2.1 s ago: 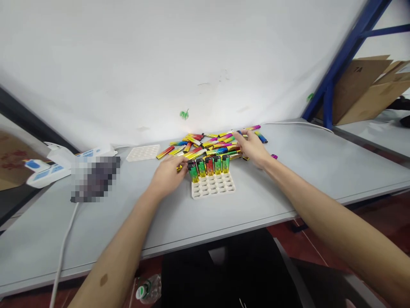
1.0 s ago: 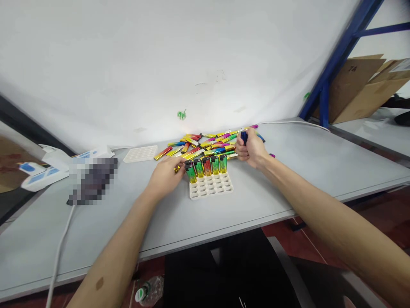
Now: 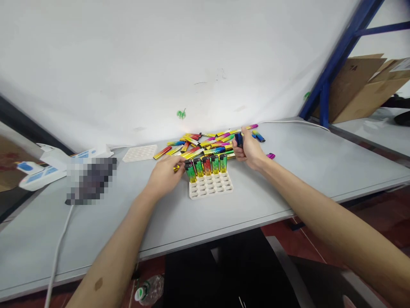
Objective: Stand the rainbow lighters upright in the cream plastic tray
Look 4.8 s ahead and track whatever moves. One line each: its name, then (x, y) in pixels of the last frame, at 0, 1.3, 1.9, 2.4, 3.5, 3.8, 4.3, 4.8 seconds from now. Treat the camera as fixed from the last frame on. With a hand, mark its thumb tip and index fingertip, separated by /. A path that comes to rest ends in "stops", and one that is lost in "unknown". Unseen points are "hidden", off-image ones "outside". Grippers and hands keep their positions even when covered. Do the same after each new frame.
blue and gold lighter: (239, 141) (211, 160) (199, 171) stops
magenta and gold lighter: (270, 157) (270, 157) (270, 157) (263, 162) (233, 144) (233, 146) (243, 141) (241, 143)
right hand: (239, 125)/(237, 143) (214, 152)/(218, 148) (202, 169)/(199, 167) (251, 137)/(254, 139) (232, 129)/(230, 146) (228, 132)/(235, 144) (240, 129)/(244, 144) (238, 127)/(241, 146)

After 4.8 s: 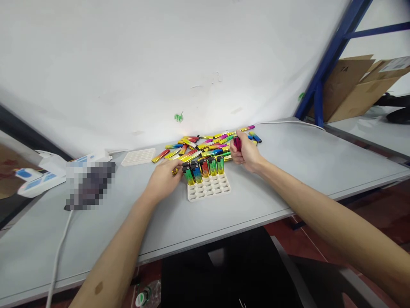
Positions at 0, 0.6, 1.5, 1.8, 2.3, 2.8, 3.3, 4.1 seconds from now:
magenta and gold lighter: (238, 145) (237, 144) (226, 147) (207, 168) (206, 172) stops
blue and gold lighter: (244, 153) (244, 153) (244, 153) (244, 153) (244, 153) (245, 153) (244, 154) (244, 140)
right hand: (235, 129)/(238, 148) (236, 128)/(234, 146) (231, 136)/(235, 140) (210, 170)/(212, 163) (205, 173)/(207, 169) (242, 148)/(253, 149) (237, 153)/(245, 150) (239, 132)/(238, 142)

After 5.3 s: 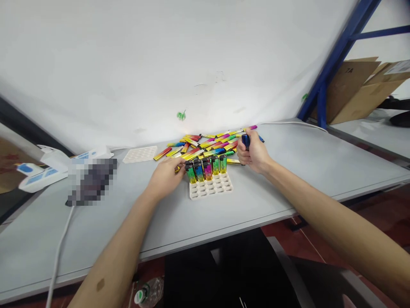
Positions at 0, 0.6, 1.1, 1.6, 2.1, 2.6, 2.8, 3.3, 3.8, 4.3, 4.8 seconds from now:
blue and gold lighter: (246, 142) (244, 143) (242, 149) (217, 165) (218, 168) stops
right hand: (244, 127)/(247, 146) (243, 128)/(244, 147) (236, 140)/(242, 148) (220, 166)/(223, 157) (218, 169)/(221, 162) (220, 165)/(222, 164) (222, 164)/(224, 165) (221, 166)/(225, 166) (232, 148)/(234, 153) (235, 159)/(237, 157) (237, 158)/(233, 156)

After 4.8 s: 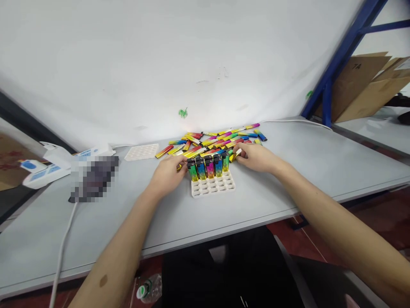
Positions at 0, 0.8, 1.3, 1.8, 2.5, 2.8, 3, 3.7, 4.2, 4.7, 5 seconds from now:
silver and gold lighter: (236, 155) (244, 143) (248, 142) (247, 144) (242, 142) (241, 150) (232, 160) (229, 163) (229, 164) (233, 162) (227, 164)
right hand: (239, 157)/(235, 154) (238, 133)/(237, 142) (245, 128)/(251, 145) (242, 131)/(249, 147) (238, 132)/(236, 139) (236, 144)/(237, 145) (232, 154)/(232, 150) (232, 162)/(232, 152) (231, 163)/(232, 154) (232, 155)/(238, 147) (224, 166)/(234, 153)

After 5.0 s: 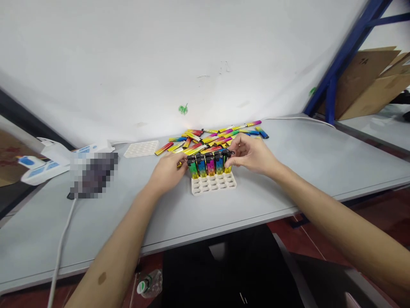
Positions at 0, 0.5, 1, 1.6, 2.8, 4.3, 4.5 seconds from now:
blue and gold lighter: hidden (261, 138) (256, 136) (253, 135) (250, 140) (196, 174) (197, 175)
right hand: (225, 164)/(235, 150) (250, 135)/(258, 139) (254, 135)/(257, 133) (246, 125)/(252, 131) (247, 127)/(253, 145) (196, 176)/(196, 167) (195, 176)/(199, 166)

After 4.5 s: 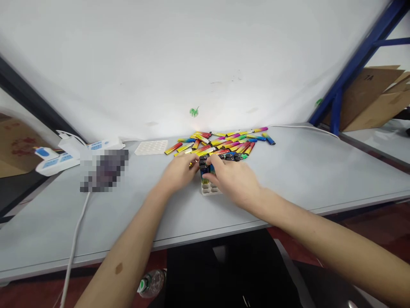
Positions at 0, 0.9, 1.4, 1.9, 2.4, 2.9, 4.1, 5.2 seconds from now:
blue and gold lighter: (269, 139) (272, 130) (256, 137) (256, 140) (253, 141) (252, 142) (213, 171) (211, 172)
right hand: (205, 176)/(209, 167) (271, 128)/(274, 127) (254, 128)/(257, 132) (255, 127)/(255, 140) (251, 128)/(249, 141) (248, 134)/(248, 140) (216, 177)/(213, 169) (249, 134)/(254, 129)

